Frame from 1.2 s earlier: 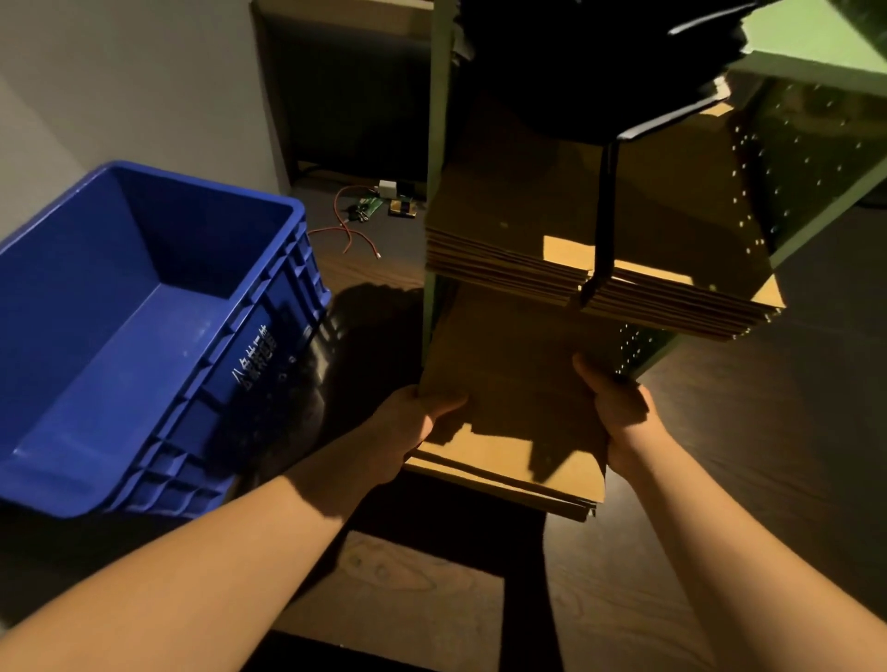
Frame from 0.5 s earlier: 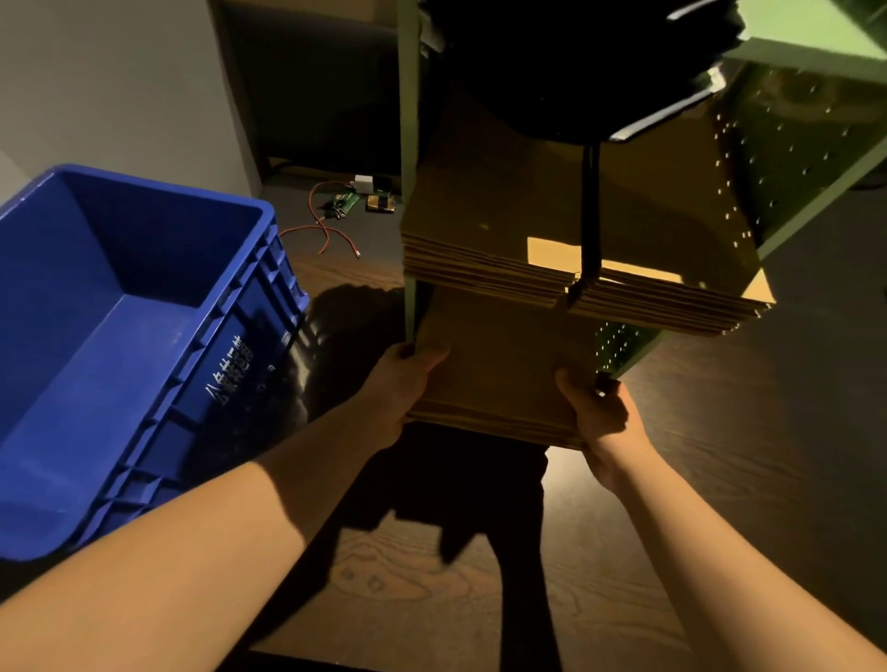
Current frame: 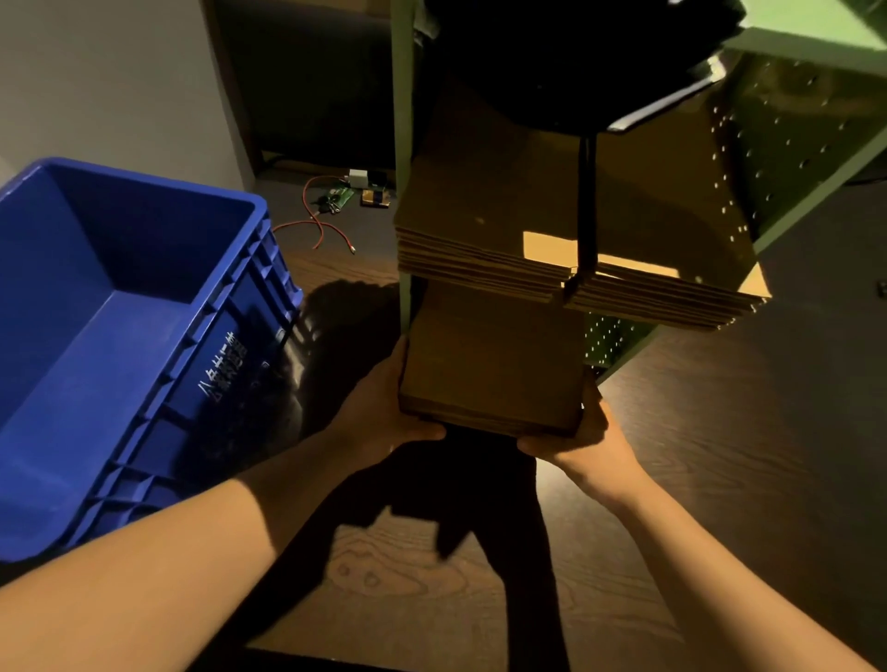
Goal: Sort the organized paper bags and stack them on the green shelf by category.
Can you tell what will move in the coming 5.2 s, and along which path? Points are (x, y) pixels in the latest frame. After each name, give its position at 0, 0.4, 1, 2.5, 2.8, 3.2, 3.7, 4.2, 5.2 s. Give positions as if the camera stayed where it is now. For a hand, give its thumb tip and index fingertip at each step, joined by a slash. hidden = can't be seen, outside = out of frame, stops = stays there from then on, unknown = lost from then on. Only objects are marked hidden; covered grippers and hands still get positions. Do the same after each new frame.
left hand: (447, 441)/(423, 333) (444, 410)/(426, 335) (450, 342)/(434, 340) (436, 385)/(411, 318) (432, 397)/(412, 317) (433, 395)/(420, 322) (424, 387)/(405, 318) (424, 401)/(411, 333) (426, 391)/(410, 327)
right hand: (518, 446)/(545, 372) (531, 432)/(547, 379) (552, 366)/(561, 345) (534, 405)/(557, 360) (541, 395)/(565, 346) (539, 405)/(553, 370) (543, 408)/(554, 370) (533, 424)/(545, 385) (551, 403)/(547, 386)

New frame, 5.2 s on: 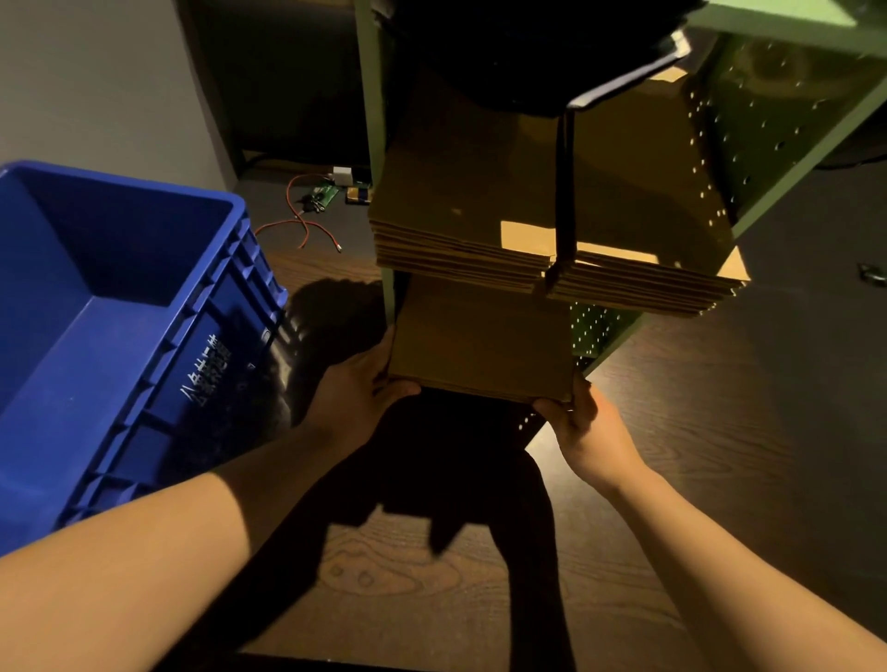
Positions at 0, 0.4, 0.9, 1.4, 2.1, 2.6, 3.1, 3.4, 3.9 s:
left hand: (413, 388)/(394, 323) (413, 392)/(399, 326) (412, 389)/(413, 352) (425, 398)/(404, 324) (419, 389)/(399, 320) (398, 323)/(410, 335) (406, 308)/(403, 327) (403, 309)/(409, 329) (355, 342)/(395, 378)
right hand: (538, 395)/(534, 378) (527, 409)/(534, 382) (536, 403)/(537, 399) (524, 416)/(534, 379) (543, 394)/(537, 379) (554, 350)/(546, 353) (560, 342)/(545, 356) (562, 343)/(548, 355) (584, 389)/(546, 397)

